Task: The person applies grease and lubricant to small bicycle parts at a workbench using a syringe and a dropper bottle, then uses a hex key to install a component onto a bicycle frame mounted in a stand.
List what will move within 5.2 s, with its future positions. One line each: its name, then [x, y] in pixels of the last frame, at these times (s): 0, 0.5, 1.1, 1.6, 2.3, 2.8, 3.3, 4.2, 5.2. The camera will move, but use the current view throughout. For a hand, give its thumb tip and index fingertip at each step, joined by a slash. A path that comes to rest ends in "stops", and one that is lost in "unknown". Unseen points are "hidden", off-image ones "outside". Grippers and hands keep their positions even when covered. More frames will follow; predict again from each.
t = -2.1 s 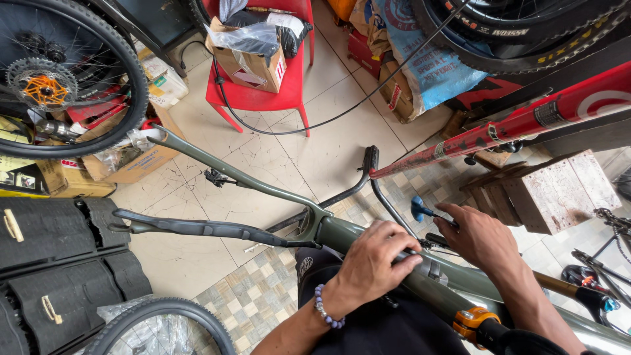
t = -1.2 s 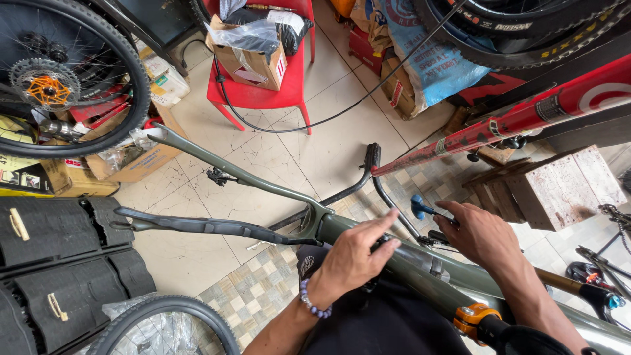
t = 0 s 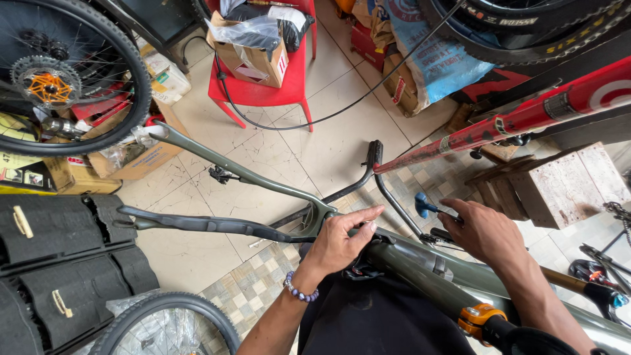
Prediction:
blue T-handle hex key: [430, 208] [501, 192] outside outside outside outside [149, 329] [155, 243] [154, 226]
left hand: [375, 225]/[382, 208] [370, 230]/[365, 222] [381, 237]/[378, 232] [401, 249]/[407, 247] [366, 234]/[384, 236] [305, 172]/[328, 165] [293, 178]/[316, 181] [381, 218]/[403, 226] [371, 217]/[393, 225]
right hand: [441, 219]/[443, 202] [505, 220]/[512, 202] outside outside outside outside [135, 328]/[144, 338] [155, 247]/[156, 257] [145, 223]/[148, 235]

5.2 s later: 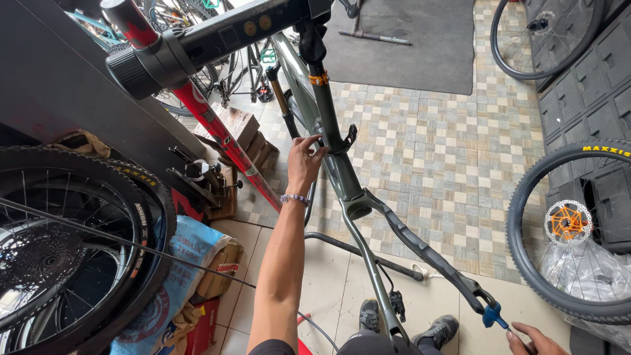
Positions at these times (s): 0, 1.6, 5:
blue T-handle hex key: [498, 319] outside outside
left hand: [328, 150]/[322, 137] [607, 346]/[600, 335] unknown
right hand: [505, 329]/[511, 319] outside unknown

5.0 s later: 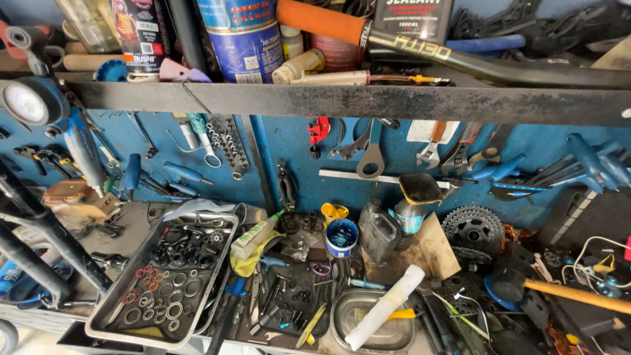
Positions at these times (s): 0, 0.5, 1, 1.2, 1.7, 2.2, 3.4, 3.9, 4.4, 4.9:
gold and black rear shock: hidden hidden [341, 254] [295, 253] [241, 281] [250, 280] [254, 266] stops
dark U-shaped suspension yoke: hidden hidden hidden hidden hidden hidden [302, 249] [307, 223] [283, 252] [240, 286]

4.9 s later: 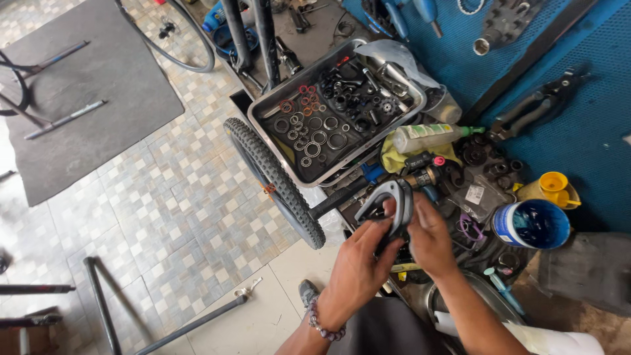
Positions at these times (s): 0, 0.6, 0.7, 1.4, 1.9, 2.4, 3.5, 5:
dark U-shaped suspension yoke: [390, 203] [396, 205] [396, 208] [375, 223] [375, 224] [384, 211] [353, 253] [404, 263]
small black pivot spacer: hidden hidden hidden hidden hidden hidden [469, 224] [429, 251]
left hand: [399, 245]/[394, 226] [362, 276]/[375, 243] [348, 257]/[353, 236] [360, 233]/[372, 220] [361, 232]/[372, 217] [366, 224]/[371, 203] [348, 238]/[347, 250] [426, 270]/[415, 239]
right hand: [407, 212]/[395, 196] [412, 211]/[395, 202] [416, 214]/[396, 209] [385, 211]/[373, 193] [381, 214]/[373, 192] [394, 217]/[383, 184] [471, 230]/[472, 218] [433, 254]/[443, 241]

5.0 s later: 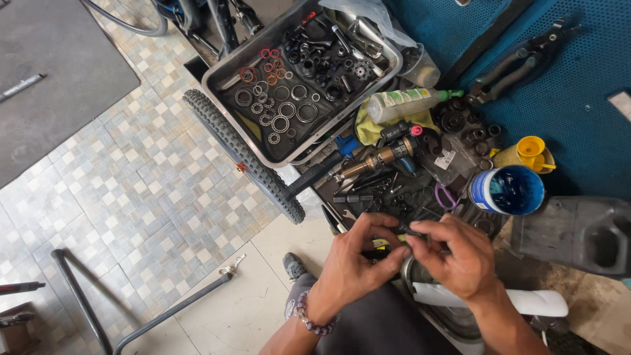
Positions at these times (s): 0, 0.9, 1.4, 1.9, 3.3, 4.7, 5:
dark U-shaped suspension yoke: [380, 247] [356, 285] [353, 258] [347, 247] [354, 256] [354, 241] [360, 249]
small black pivot spacer: [406, 232] [362, 260] [387, 234] [396, 236] [374, 246] hidden hidden
left hand: [403, 252]/[391, 221] [356, 263]/[363, 258] [355, 250]/[355, 239] [362, 251]/[359, 234] [369, 263]/[366, 236] [369, 246]/[361, 227] [374, 254]/[367, 234]
right hand: [410, 234]/[420, 220] [362, 273]/[366, 251] [393, 237]/[392, 214] [408, 239]/[399, 228] [384, 245]/[379, 241] [484, 250]/[486, 230] [470, 242]/[481, 225]

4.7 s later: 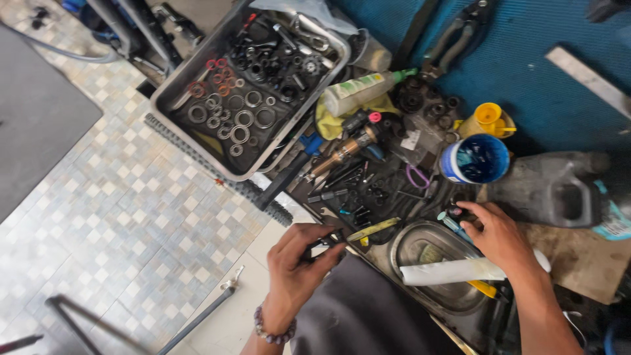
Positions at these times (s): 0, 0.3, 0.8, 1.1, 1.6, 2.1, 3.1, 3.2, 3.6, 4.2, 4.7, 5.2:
dark U-shaped suspension yoke: [323, 244] [327, 251] [326, 255] [334, 260] [338, 262] [339, 268] [340, 275] [339, 276] [339, 276] [335, 272] [326, 254] [335, 253]
teal grease syringe: [455, 227] [449, 221] [452, 220] [474, 209] [410, 259] [396, 272] [359, 316] [355, 315] [355, 319] [469, 240] [488, 215] [453, 211]
left hand: [339, 245]/[327, 228] [343, 254]/[332, 236] [342, 256]/[331, 236] [352, 265]/[338, 246] [359, 266]/[343, 245] [363, 274]/[345, 249] [359, 279]/[346, 254] [360, 279]/[347, 253] [361, 281]/[347, 254] [357, 279]/[342, 256] [347, 260]/[334, 239] [352, 256]/[339, 235]
right hand: [462, 224]/[462, 203] [449, 218]/[457, 199] [447, 231]/[457, 215] [464, 211]/[470, 191] [534, 224]/[492, 236] [537, 215]/[478, 256] [517, 255]/[466, 290] [510, 251]/[464, 290] [507, 266]/[463, 295] [585, 225]/[541, 229] [482, 220]/[480, 203] [441, 218]/[450, 199]

